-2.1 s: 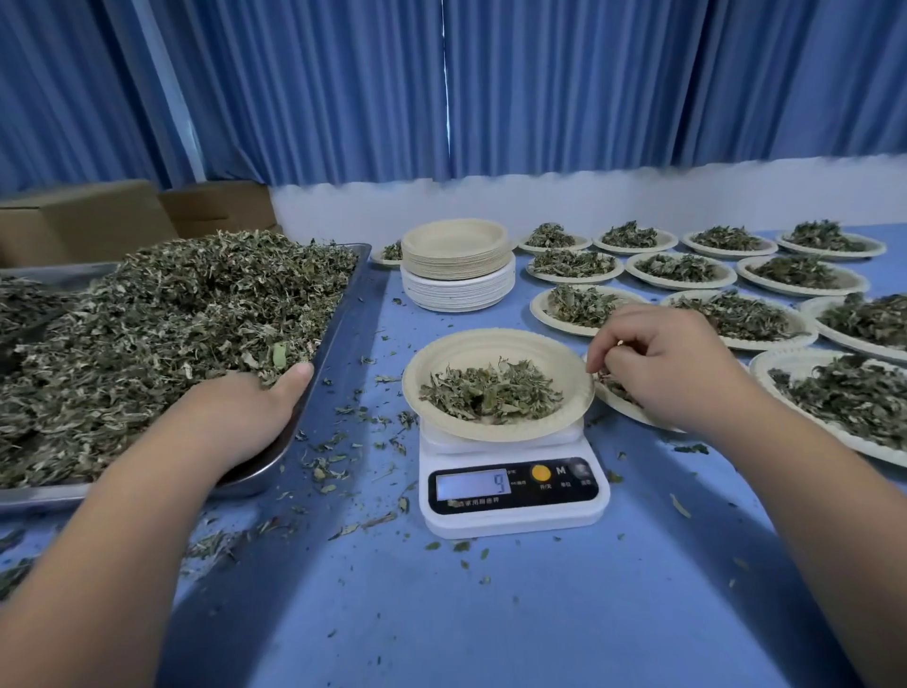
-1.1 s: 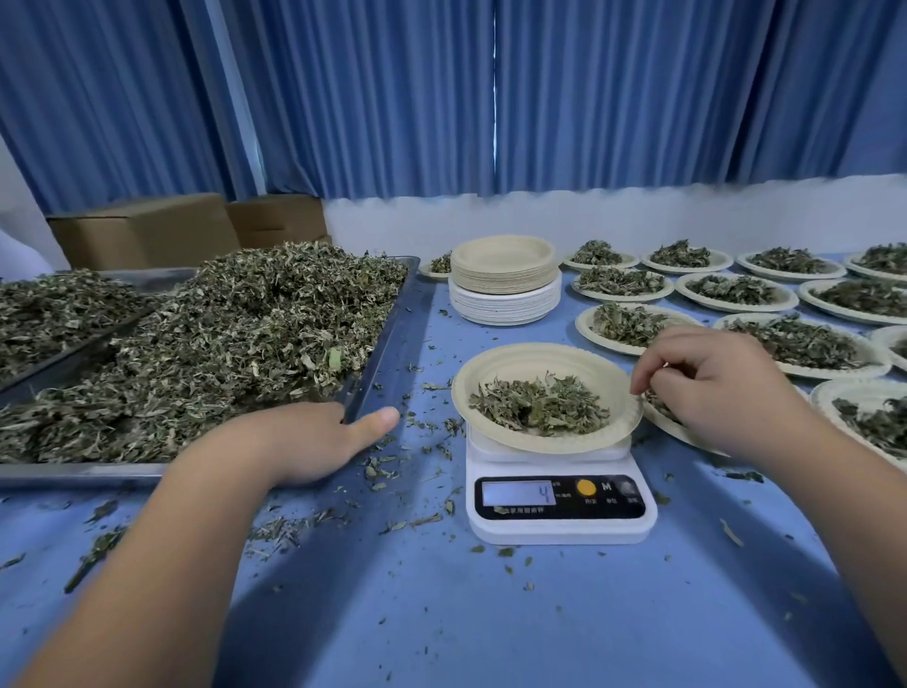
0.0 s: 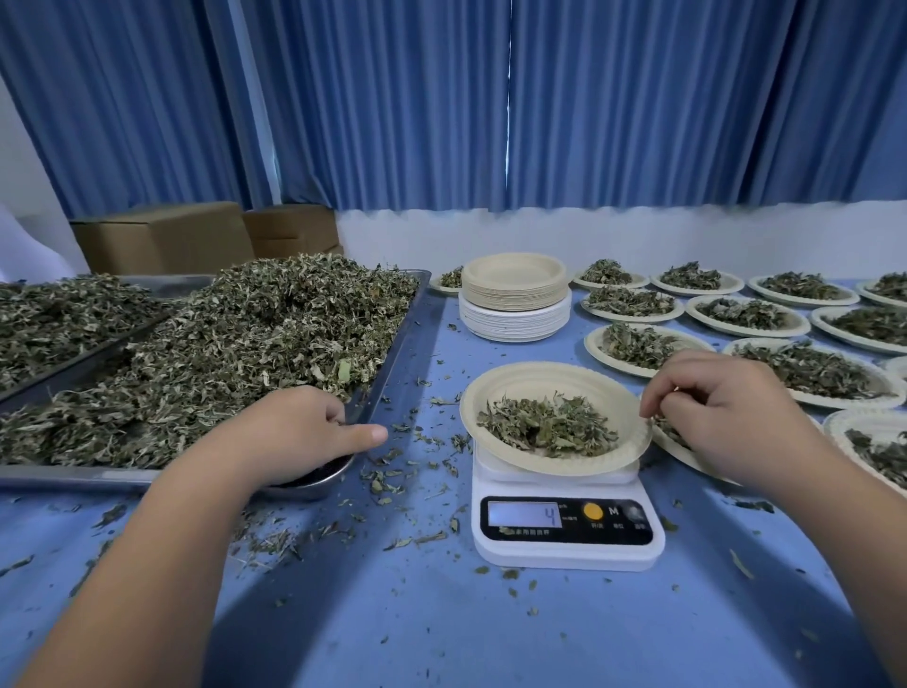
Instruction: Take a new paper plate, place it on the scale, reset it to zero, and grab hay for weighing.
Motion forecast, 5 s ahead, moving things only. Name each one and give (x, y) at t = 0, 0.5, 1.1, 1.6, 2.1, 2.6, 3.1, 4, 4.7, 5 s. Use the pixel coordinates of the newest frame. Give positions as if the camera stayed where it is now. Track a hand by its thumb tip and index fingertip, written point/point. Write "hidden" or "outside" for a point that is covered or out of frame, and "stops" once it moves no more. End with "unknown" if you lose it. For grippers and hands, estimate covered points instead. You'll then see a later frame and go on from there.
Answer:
handful of dried hay: hidden (313, 420) (536, 356) (547, 399) (547, 399) (547, 399) (547, 399) hidden hidden hidden
small clump of dried hay: hidden hidden hidden hidden hidden hidden hidden (561, 390) (507, 334) (513, 335)
left hand: (387, 427)/(321, 444) (361, 372)/(350, 392) (586, 287)/(552, 329) (519, 318)/(520, 321) (383, 363)/(397, 368) (449, 384)/(463, 375) (498, 329)/(522, 318) (558, 383)/(575, 382) (481, 338)/(493, 326) (487, 344)/(500, 331)
right hand: (668, 400)/(642, 421) (661, 398)/(640, 421) (667, 394)/(645, 414) (665, 390)/(649, 414) (660, 396)/(633, 417) (670, 379)/(646, 375) (680, 369)/(655, 372) (675, 374)/(655, 385) (668, 374)/(646, 385) (670, 377)/(644, 385)

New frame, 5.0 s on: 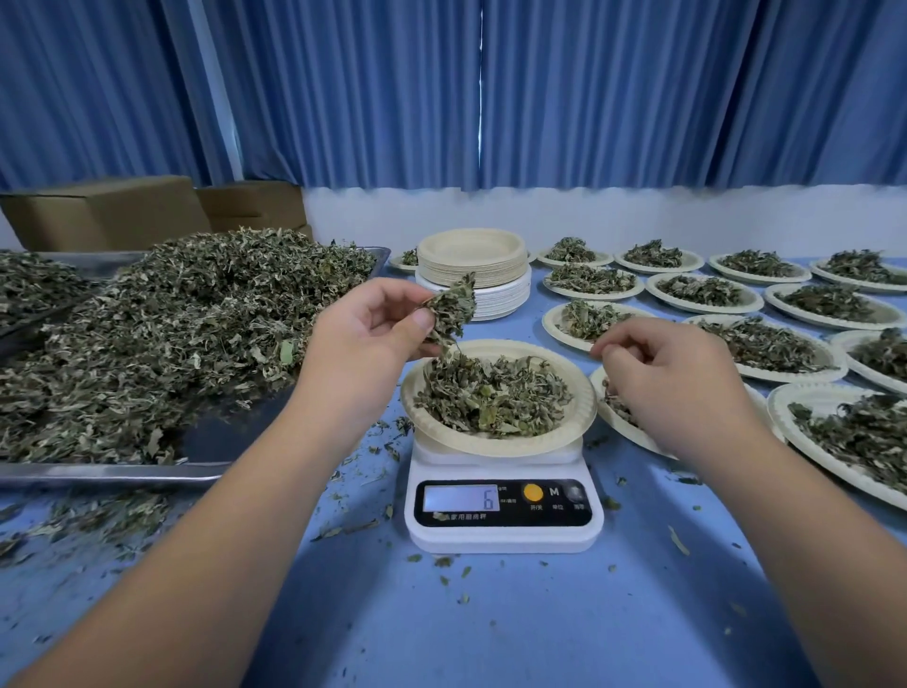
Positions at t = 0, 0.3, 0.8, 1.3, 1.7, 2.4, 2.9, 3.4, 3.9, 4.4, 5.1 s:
small clump of dried hay: (451, 309) (481, 327) (495, 332) (396, 284) hidden hidden hidden hidden hidden hidden hidden
left hand: (424, 320)/(435, 305) (453, 328)/(466, 318) (468, 327)/(482, 325) (378, 283)/(381, 270) (246, 302)/(258, 293) (263, 361)/(277, 342) (249, 403)/(296, 389) (247, 396)/(291, 393) (287, 378)/(302, 371) (214, 391)/(173, 373) (241, 347)/(231, 330)
right hand: (616, 352)/(589, 362) (611, 355)/(582, 363) (608, 357)/(582, 364) (612, 356)/(583, 363) (611, 354)/(582, 364) (612, 353)/(582, 363) (610, 355)/(583, 363) (610, 355)/(581, 363) (607, 355)/(580, 364) (601, 355)/(578, 367) (601, 358)/(574, 371)

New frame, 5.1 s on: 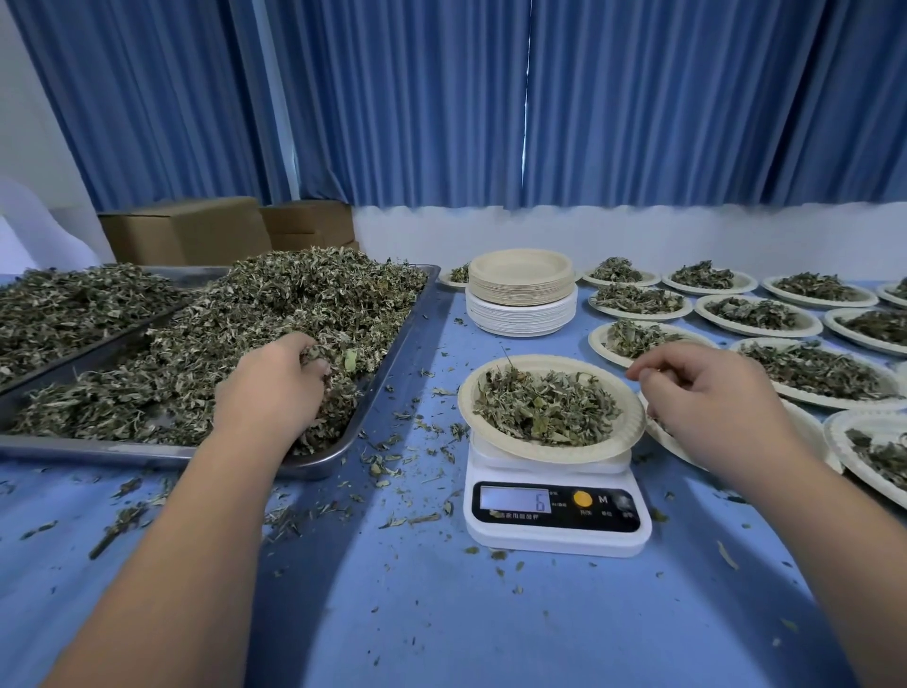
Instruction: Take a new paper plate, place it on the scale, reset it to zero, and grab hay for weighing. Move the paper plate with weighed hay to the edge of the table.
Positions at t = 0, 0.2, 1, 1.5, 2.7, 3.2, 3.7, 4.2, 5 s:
beige paper plate: (550, 409) (550, 409) (550, 409) (550, 409) (612, 390) (770, 293) (813, 253) outside outside
left hand: (319, 354)/(309, 338) (311, 351)/(292, 342) (325, 331)/(318, 309) (339, 353)/(346, 309) (539, 373)/(555, 349) (706, 265)/(715, 268) (765, 223)/(757, 209) (898, 239)/(881, 240) (847, 235)/(859, 228)
right hand: (650, 375)/(624, 387) (648, 375)/(626, 386) (654, 379)/(625, 384) (663, 378)/(635, 384) (740, 413)/(718, 429) (886, 307)/(873, 315) (898, 259)/(897, 259) outside outside

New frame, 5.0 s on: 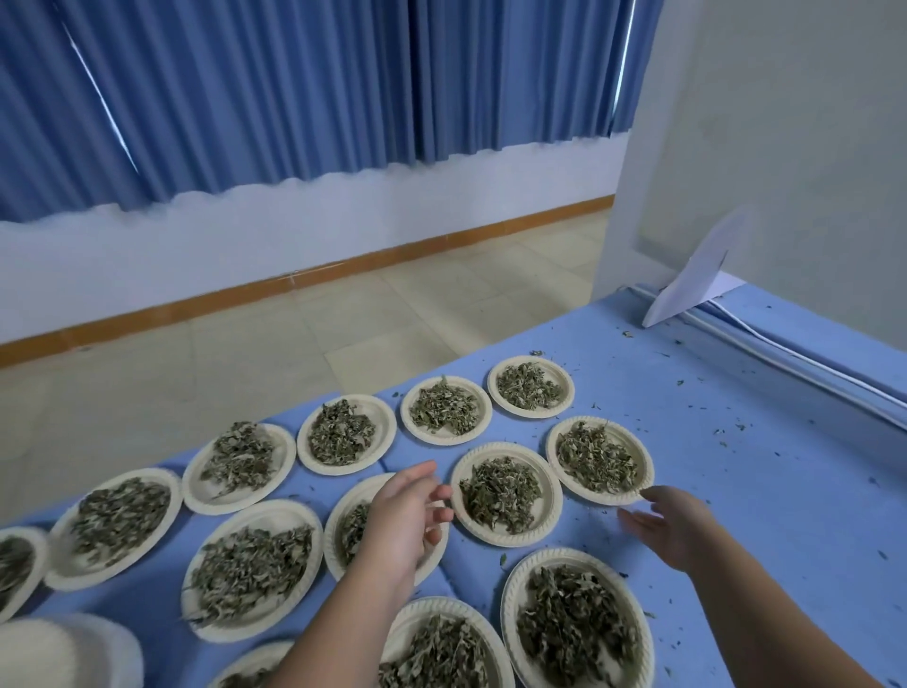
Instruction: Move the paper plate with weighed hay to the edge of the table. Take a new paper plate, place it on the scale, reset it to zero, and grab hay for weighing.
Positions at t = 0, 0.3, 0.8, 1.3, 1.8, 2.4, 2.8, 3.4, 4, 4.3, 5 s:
beige paper plate: (35, 660) (35, 660) (35, 660) (35, 660) (35, 660) outside outside outside outside outside outside
left hand: (430, 482)/(440, 465) (336, 521)/(355, 503) outside outside outside outside outside outside unknown
right hand: (636, 495)/(639, 496) (548, 501)/(541, 502) (122, 683)/outside outside outside outside outside outside outside outside outside

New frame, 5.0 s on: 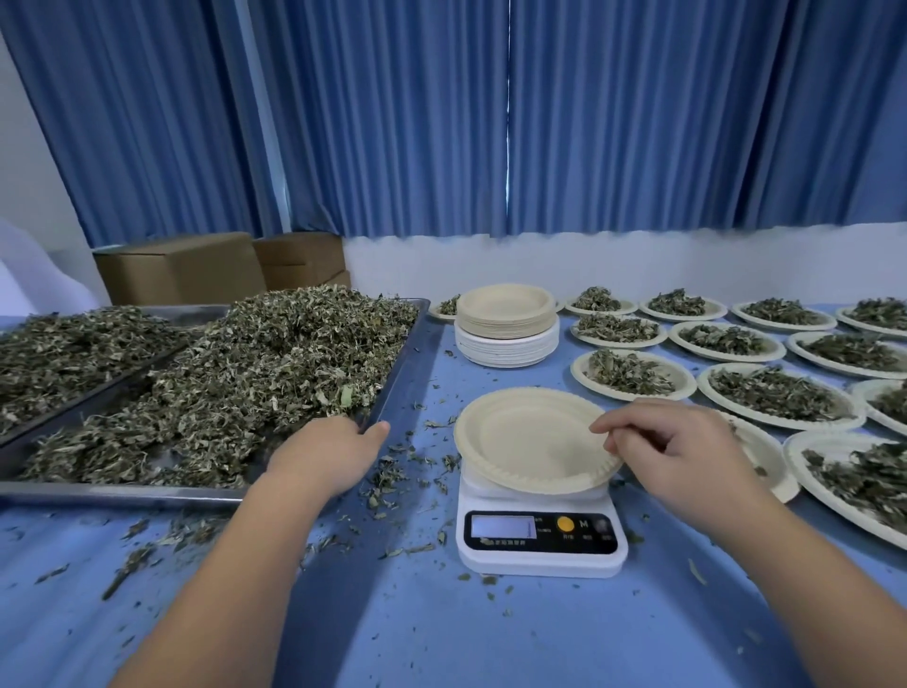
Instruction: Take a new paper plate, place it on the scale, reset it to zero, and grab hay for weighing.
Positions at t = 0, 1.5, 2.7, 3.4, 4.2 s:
handful of dried hay: hidden hidden (421, 365) (525, 428) (525, 428)
left hand: (386, 419)/(351, 462) (380, 457)/(334, 483) (446, 313)/(441, 338) (498, 365)/(486, 349) (292, 450)/(306, 430)
right hand: (616, 431)/(588, 437) (594, 527)/(649, 566) (639, 427)/(654, 467) (626, 404)/(635, 450) (617, 411)/(635, 451)

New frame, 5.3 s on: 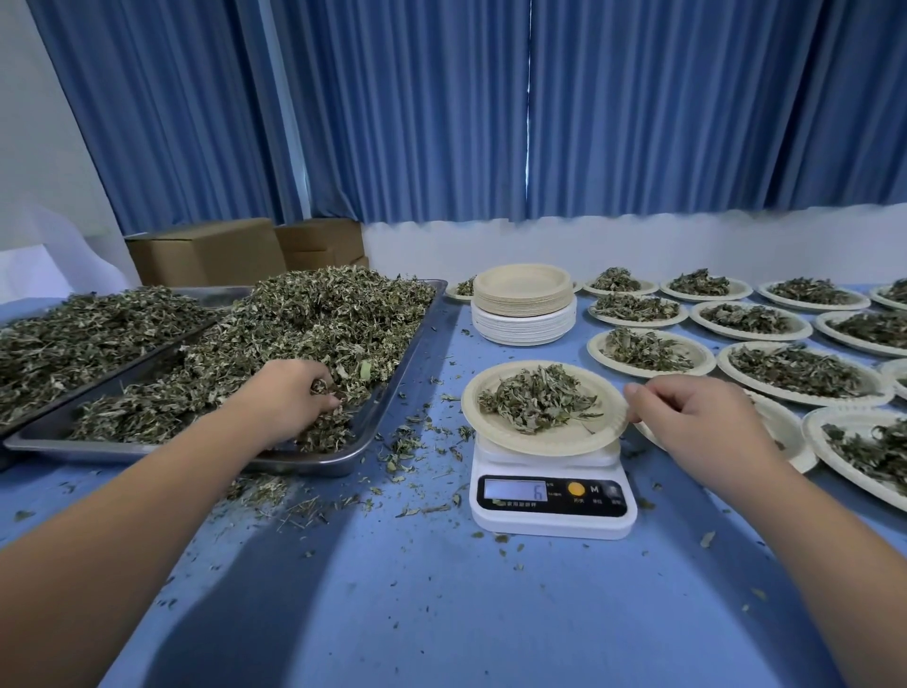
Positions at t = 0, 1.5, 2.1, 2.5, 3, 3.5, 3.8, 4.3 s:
beige paper plate: (544, 407) (544, 407) (544, 407) (544, 407) (544, 407) (544, 407) (542, 408) (554, 387)
handful of dried hay: (537, 397) (537, 397) (537, 397) (537, 397) (537, 397) (537, 397) (538, 401) (551, 379)
pinch of dried hay: (327, 387) (505, 307) (515, 371) hidden hidden hidden hidden hidden
left hand: (336, 398)/(330, 385) (519, 307)/(532, 315) (508, 300)/(529, 309) (523, 304)/(547, 323) (461, 360)/(468, 359) (464, 361)/(469, 367) (466, 359)/(463, 371) (476, 368)/(491, 367)
right hand: (630, 386)/(648, 428) (629, 378)/(649, 419) (632, 374)/(650, 414) (632, 373)/(649, 412) (644, 386)/(640, 399) (625, 398)/(619, 409) (618, 403)/(612, 416) (628, 390)/(622, 396)

